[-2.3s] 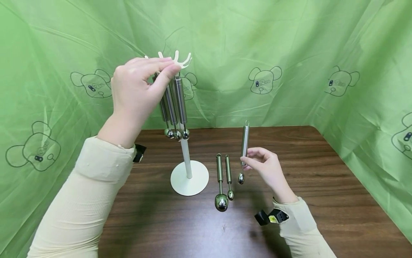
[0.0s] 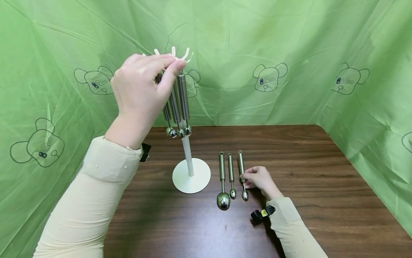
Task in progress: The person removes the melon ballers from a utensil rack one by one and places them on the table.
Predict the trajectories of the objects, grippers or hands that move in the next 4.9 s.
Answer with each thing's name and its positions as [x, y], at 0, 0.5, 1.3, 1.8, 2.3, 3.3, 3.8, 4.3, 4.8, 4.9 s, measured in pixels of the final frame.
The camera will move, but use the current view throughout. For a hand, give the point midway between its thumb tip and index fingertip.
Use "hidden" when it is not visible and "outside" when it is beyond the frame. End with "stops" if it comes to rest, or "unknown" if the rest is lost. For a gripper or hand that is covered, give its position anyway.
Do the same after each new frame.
left hand: [178, 59] [178, 61] [179, 60] [179, 60] [177, 59] [173, 59] [167, 60] [164, 66] stops
right hand: [242, 177] [241, 178] [241, 177] [241, 174] [242, 161] [226, 145] [216, 135] [204, 123] [189, 114] [187, 114]

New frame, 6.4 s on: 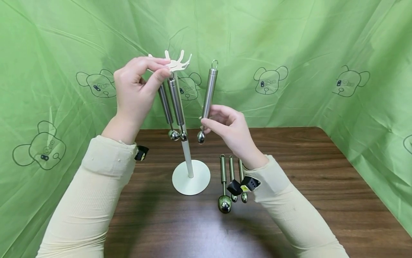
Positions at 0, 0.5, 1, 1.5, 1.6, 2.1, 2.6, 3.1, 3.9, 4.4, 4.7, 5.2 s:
small steel melon baller: [208, 101] [224, 115] [235, 127] [244, 140] [245, 143] [250, 152] [252, 156] [251, 162] [250, 170] [250, 173] stops
left hand: [166, 72] [167, 72] [172, 69] [174, 69] [174, 69] [174, 69] [174, 68] [174, 68] stops
right hand: [202, 116] [218, 128] [230, 139] [240, 151] [242, 153] [248, 161] [251, 165] [250, 171] [249, 176] [250, 179] stops

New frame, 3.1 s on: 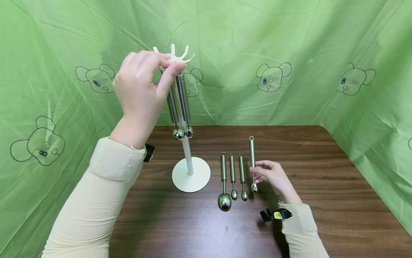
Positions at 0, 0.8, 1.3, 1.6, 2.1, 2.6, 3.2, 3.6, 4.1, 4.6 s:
small steel melon baller: [253, 161] [252, 169] [252, 173] [251, 173] [250, 175] stops
right hand: [252, 170] [250, 175] [251, 178] [251, 179] [251, 178] [251, 177] [250, 176] [251, 173] [249, 165] [240, 156]

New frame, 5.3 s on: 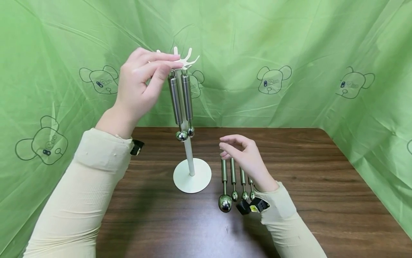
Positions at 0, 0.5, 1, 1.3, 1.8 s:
right hand: [220, 142] [209, 130] [195, 120] [190, 120] [187, 120]

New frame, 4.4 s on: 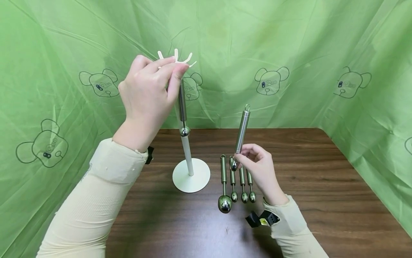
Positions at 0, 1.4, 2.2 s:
small steel melon baller: [241, 137] [257, 152] [263, 157]
right hand: [237, 154] [256, 166] [264, 169]

